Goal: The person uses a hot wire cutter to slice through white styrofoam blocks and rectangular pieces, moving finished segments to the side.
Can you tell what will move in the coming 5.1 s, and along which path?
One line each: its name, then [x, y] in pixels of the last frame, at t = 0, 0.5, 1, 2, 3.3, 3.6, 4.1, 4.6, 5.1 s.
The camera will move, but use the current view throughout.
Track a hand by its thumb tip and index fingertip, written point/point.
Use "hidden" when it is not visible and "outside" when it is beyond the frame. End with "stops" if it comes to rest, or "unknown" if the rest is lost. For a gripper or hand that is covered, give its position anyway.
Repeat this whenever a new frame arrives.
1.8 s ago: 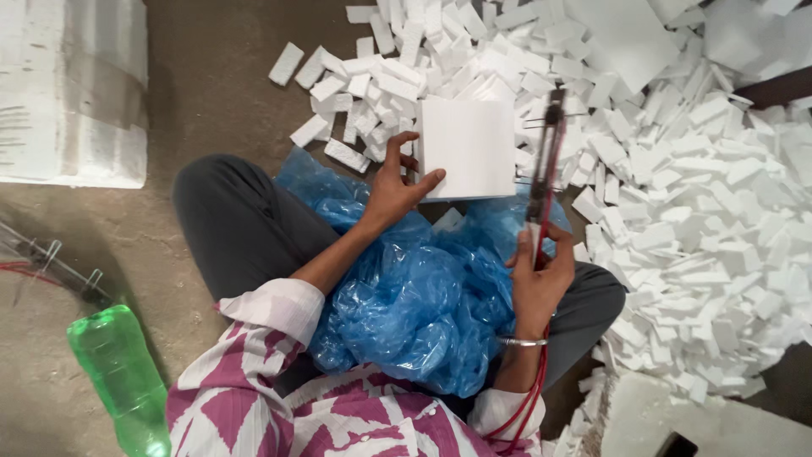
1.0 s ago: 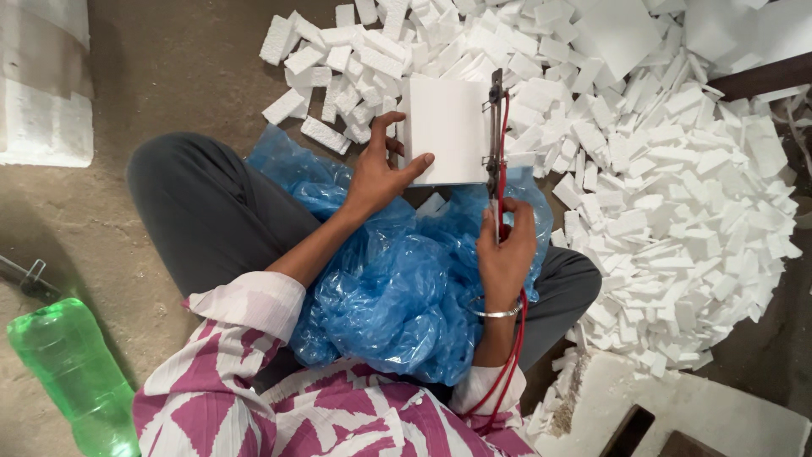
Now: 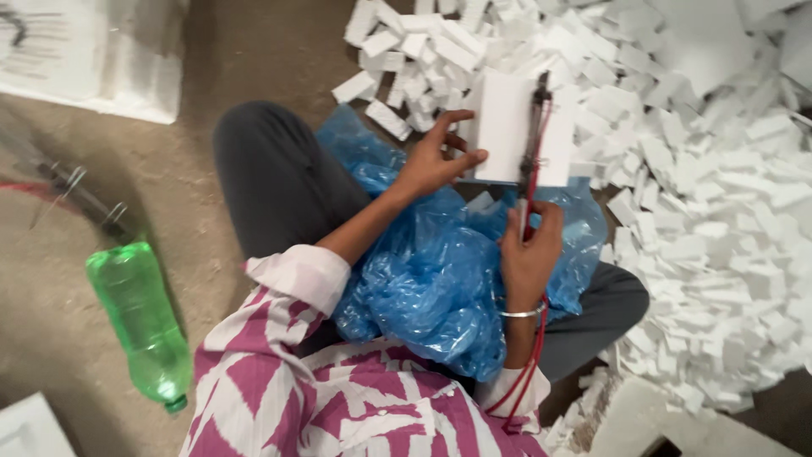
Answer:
hot wire cutter with red cable: [534, 146] [517, 143] [507, 142] [702, 161] [537, 136] [528, 140] [508, 139] [492, 136] [669, 135]
square white styrofoam block: [525, 131] [528, 133] [524, 130] [544, 119] [502, 116] [512, 117] [509, 125] [508, 127] [509, 135]
left hand: [483, 158]/[470, 115] [484, 159]/[472, 117] [483, 157]/[467, 114] [491, 82]/[485, 56] [472, 121]/[457, 84] [473, 123]/[460, 88] [470, 129]/[456, 94] [470, 129]/[454, 93] [469, 130]/[463, 90]
right hand: [512, 210]/[527, 209] [499, 207]/[511, 206] [489, 207]/[501, 205] [637, 208]/[644, 216] [517, 196]/[532, 195] [506, 198]/[523, 196] [486, 204]/[500, 203] [478, 205]/[490, 199] [595, 204]/[604, 210]

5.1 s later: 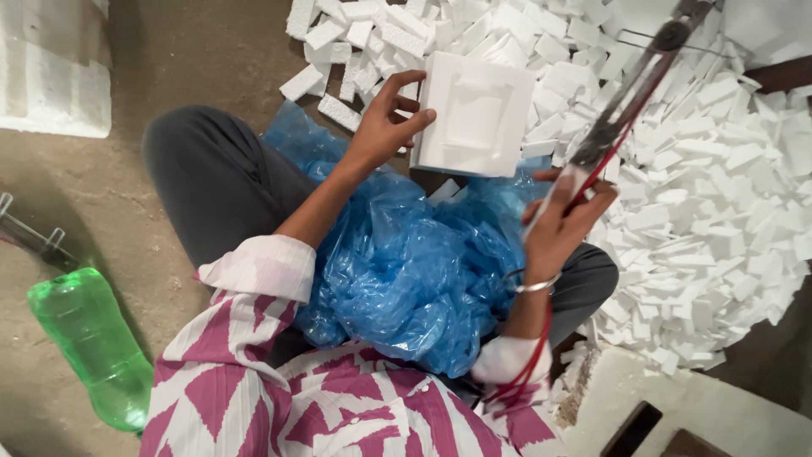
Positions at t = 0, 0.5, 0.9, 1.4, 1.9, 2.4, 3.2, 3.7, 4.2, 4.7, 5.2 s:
hot wire cutter with red cable: [631, 99] [668, 133] [699, 132] [696, 106] [681, 97] [675, 115] [558, 119] [537, 123] [519, 121] [492, 116] [483, 109]
square white styrofoam block: [473, 116] [326, 32] hidden hidden hidden hidden hidden hidden hidden hidden hidden
square white styrofoam block: hidden hidden hidden hidden hidden [524, 70] [499, 107] [494, 106] stops
left hand: [432, 114]/[422, 73] [269, 48]/outside outside outside outside [469, 96]/[459, 53] [455, 131]/[442, 87] [456, 132]/[441, 87] stops
right hand: [566, 177]/[575, 182] [618, 177]/[616, 186] [637, 167]/[631, 173] [635, 153]/[636, 153] [628, 143]/[627, 146] [623, 167]/[620, 168] [535, 188]/[549, 184] [520, 188]/[534, 186] [500, 189]/[512, 188] [476, 186]/[490, 184] [467, 186]/[480, 179]

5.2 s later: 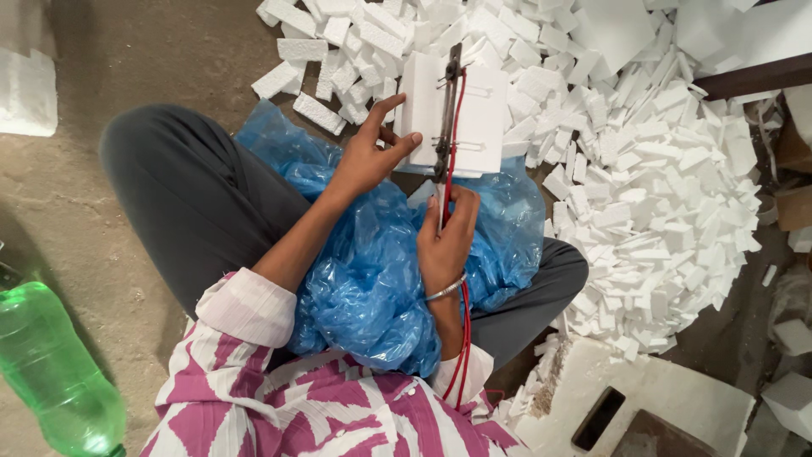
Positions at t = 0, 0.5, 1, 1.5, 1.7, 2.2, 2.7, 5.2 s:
hot wire cutter with red cable: [448, 121] [606, 130] [600, 139] [496, 118] [491, 113] [475, 117] [445, 118] [684, 125]
square white styrofoam block: [455, 114] [445, 122] [450, 93] [437, 107] [436, 106] [431, 106] [433, 108] hidden
left hand: [417, 140]/[400, 97] [403, 99]/[403, 76] [407, 94]/[391, 37] [397, 98]/[385, 42] [396, 99]/[383, 43] [394, 107]/[368, 61] [397, 109]/[369, 64] unknown
right hand: [432, 198]/[445, 192] [548, 188]/[562, 190] [548, 194]/[560, 196] [485, 195]/[498, 190] [484, 191]/[496, 186] [474, 186]/[486, 178] [446, 191]/[457, 183] [621, 161]/[625, 167]

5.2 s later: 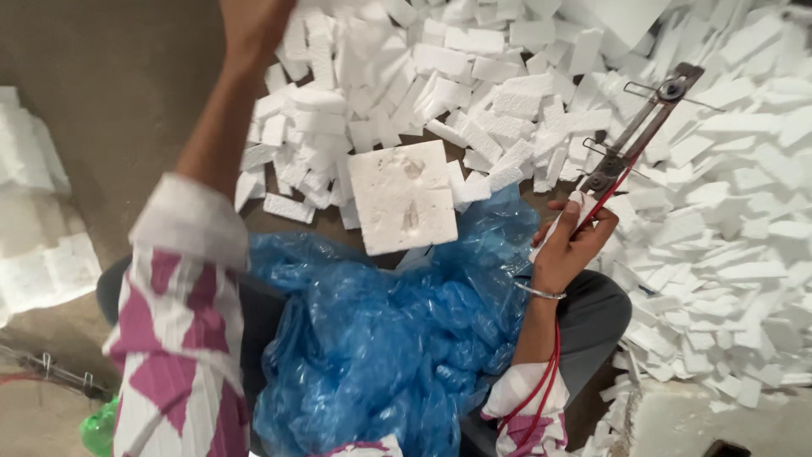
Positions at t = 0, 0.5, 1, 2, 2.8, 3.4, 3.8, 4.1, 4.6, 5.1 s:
hot wire cutter with red cable: [631, 142] [522, 208] [422, 239] [401, 236] [357, 246] [461, 212] [555, 186] [539, 189] [440, 212] [399, 209]
square white styrofoam block: hidden [380, 221] [381, 225] [374, 223] [374, 226] [368, 218] [369, 198] [382, 190] [361, 198] [360, 203]
right hand: [573, 203]/[584, 206] [505, 277]/[516, 278] [429, 313]/[443, 305] [406, 304]/[418, 297] [373, 314]/[384, 305] [442, 300]/[457, 293] [522, 248]/[534, 247] [507, 263]/[524, 260] [442, 291]/[457, 280] [415, 279]/[426, 268]

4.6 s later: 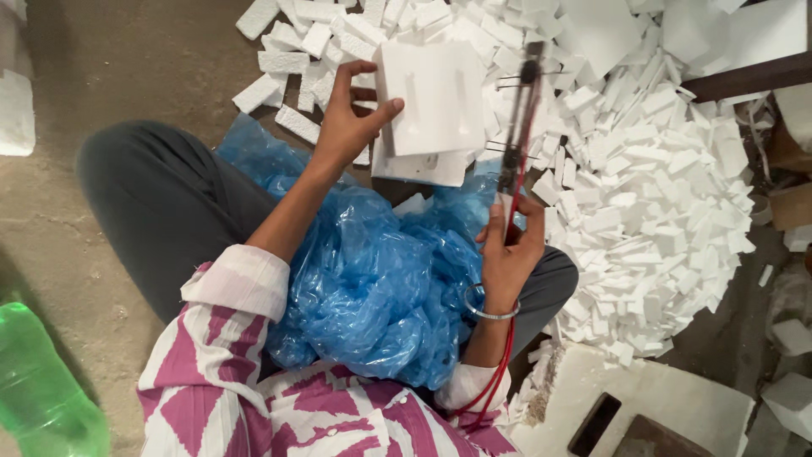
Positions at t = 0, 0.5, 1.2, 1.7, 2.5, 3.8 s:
hot wire cutter with red cable: [519, 129] [481, 115] [459, 115] [437, 117] [410, 119] [700, 162]
left hand: [398, 105]/[369, 66] [395, 112]/[369, 71] [396, 112]/[370, 71] [392, 113]/[365, 75] [391, 113]/[366, 75] [593, 7]/outside
right hand: [496, 205]/[509, 198] [473, 188]/[485, 181] [453, 182]/[465, 182] [435, 185]/[447, 182] [415, 189]/[427, 181] [648, 181]/[650, 191]

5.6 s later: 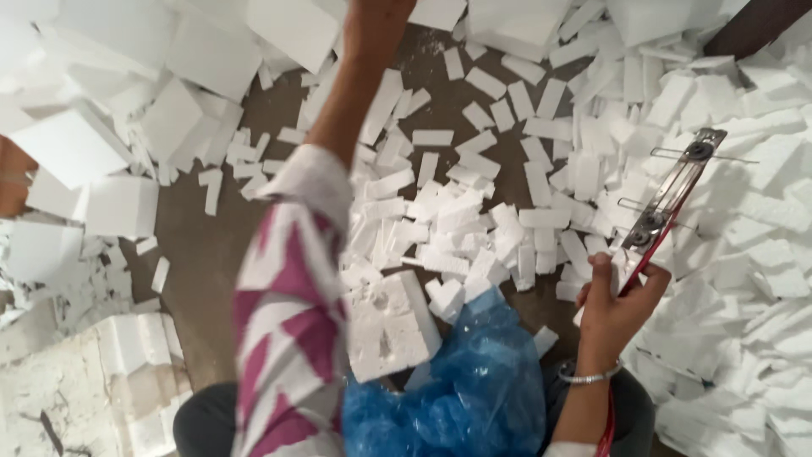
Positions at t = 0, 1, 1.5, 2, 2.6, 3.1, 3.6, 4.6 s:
hot wire cutter with red cable: [664, 206] [645, 186] [656, 196] [648, 206] [629, 219] [717, 227] outside outside
thick white styrofoam slab: hidden hidden [200, 126] [183, 315] [296, 297] [397, 217] [506, 196] [667, 179]
right hand: [600, 259]/[632, 269] [598, 244]/[619, 251] [610, 250]/[632, 249] [607, 266]/[626, 266] [581, 280]/[606, 277] [644, 283]/[667, 282] [741, 314]/[771, 315] [811, 317]/outside

